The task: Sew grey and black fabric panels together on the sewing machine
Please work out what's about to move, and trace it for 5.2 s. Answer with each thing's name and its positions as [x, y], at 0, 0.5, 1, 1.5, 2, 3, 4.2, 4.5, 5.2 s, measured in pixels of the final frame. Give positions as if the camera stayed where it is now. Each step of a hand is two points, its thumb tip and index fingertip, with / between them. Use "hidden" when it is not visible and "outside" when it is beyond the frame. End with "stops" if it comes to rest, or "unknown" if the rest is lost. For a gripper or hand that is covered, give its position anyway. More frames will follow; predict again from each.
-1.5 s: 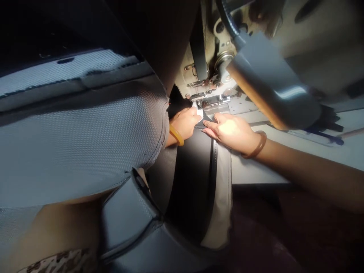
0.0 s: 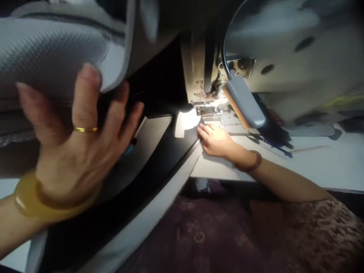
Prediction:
large grey and black fabric assembly: [131, 129] [118, 119] [108, 125] [112, 120] [116, 114] [121, 120] [121, 112] [128, 115] [128, 106]
left hand: [127, 139]/[159, 114] [191, 141]/[197, 135] [193, 123]/[193, 124] [197, 122]/[196, 123] [187, 119]/[189, 113] [183, 108]/[184, 107] [191, 117]/[193, 120] [191, 120]/[193, 123] [194, 120]/[193, 124]
right hand: [203, 142]/[197, 129] [203, 143]/[200, 141] [203, 142]/[201, 143] [201, 135]/[199, 135] [199, 136]/[193, 131] [200, 134]/[197, 136] [195, 137]/[195, 134] [195, 135]/[196, 133] [196, 130]/[196, 129]

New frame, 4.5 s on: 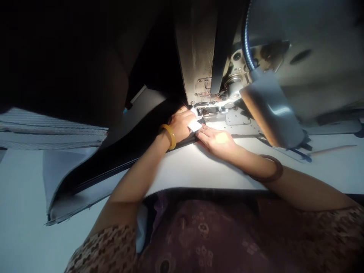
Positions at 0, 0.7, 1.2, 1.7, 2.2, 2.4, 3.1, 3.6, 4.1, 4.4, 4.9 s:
large grey and black fabric assembly: [117, 121] [115, 111] [115, 107] [117, 107] [115, 103] [116, 104] [116, 104] [123, 103] [120, 102] [121, 104] [124, 101]
left hand: [191, 120]/[194, 123] [194, 121]/[194, 124] [194, 112]/[192, 119] [190, 118]/[194, 121] [194, 119]/[193, 123] [196, 118]/[195, 122] [166, 136]/[172, 133] [192, 118]/[193, 120] [193, 116]/[193, 119] [193, 115]/[192, 119] [195, 119]/[193, 123]
right hand: [197, 138]/[197, 135] [198, 132]/[198, 130] [197, 132]/[196, 129] [196, 133]/[200, 134] [200, 130]/[198, 130] [201, 128]/[199, 128] [199, 135]/[195, 130] [202, 136]/[196, 135] [201, 136]/[195, 129] stops

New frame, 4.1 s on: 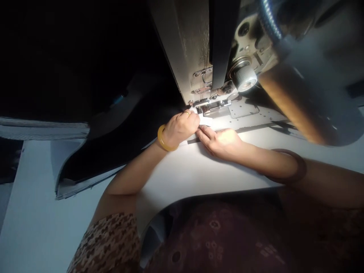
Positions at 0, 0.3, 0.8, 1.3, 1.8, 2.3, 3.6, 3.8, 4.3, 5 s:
large grey and black fabric assembly: [111, 118] [112, 120] [115, 116] [114, 117] [113, 117] [113, 118] [111, 116] [112, 116] [116, 111] [91, 108]
left hand: [194, 117]/[193, 120] [193, 116]/[192, 120] [197, 120]/[194, 124] [197, 120]/[196, 125] [198, 121]/[194, 126] [196, 127]/[197, 127] [193, 120]/[194, 123] [193, 121]/[194, 124] [193, 118]/[195, 121] [174, 117]/[169, 124]
right hand: [206, 137]/[198, 129] [204, 137]/[197, 131] [204, 136]/[198, 131] [206, 136]/[200, 134] [211, 127]/[205, 125] [210, 130]/[208, 130] [207, 129]/[203, 120] [207, 129]/[204, 120] [207, 128]/[205, 122] [209, 127]/[210, 122]

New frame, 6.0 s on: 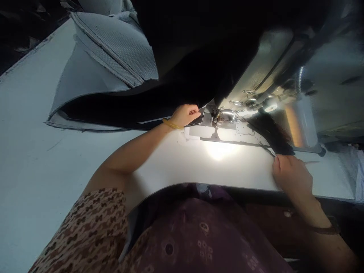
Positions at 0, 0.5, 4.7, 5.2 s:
large grey and black fabric assembly: [136, 80] [136, 82] [91, 152] [74, 139]
blue-handled thread snips: [273, 154] [231, 140] [238, 152] [238, 152]
left hand: [200, 114]/[195, 118] [198, 120]/[197, 125] [185, 150]/[186, 144] unknown
right hand: [274, 160]/[271, 162] [229, 143]/[236, 144] [168, 191]/[157, 186] [145, 221]/[145, 218]

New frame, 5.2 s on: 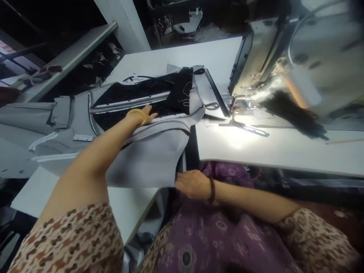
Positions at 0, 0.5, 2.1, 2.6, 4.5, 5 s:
large grey and black fabric assembly: [136, 125] [134, 156] [150, 141] [160, 137] hidden [169, 140]
right hand: [179, 186]/[178, 187] [224, 133]/[219, 130] [217, 133]/[218, 127] [228, 155]/[234, 160] unknown

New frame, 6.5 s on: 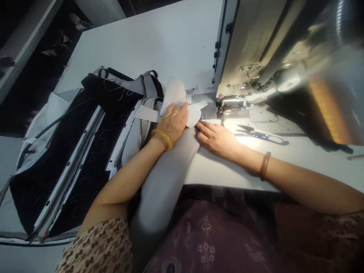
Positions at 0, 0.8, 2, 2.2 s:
large grey and black fabric assembly: [108, 155] [114, 149] [115, 149] [122, 139]
curved grey fabric piece with black reverse: [175, 105] [176, 106] [180, 106] [191, 100]
left hand: [183, 120]/[189, 111] [186, 124]/[195, 116] [192, 124]/[201, 117] [202, 118]/[210, 115]
right hand: [199, 138]/[199, 135] [196, 141]/[197, 134] [208, 133]/[203, 130] [216, 132]/[212, 126]

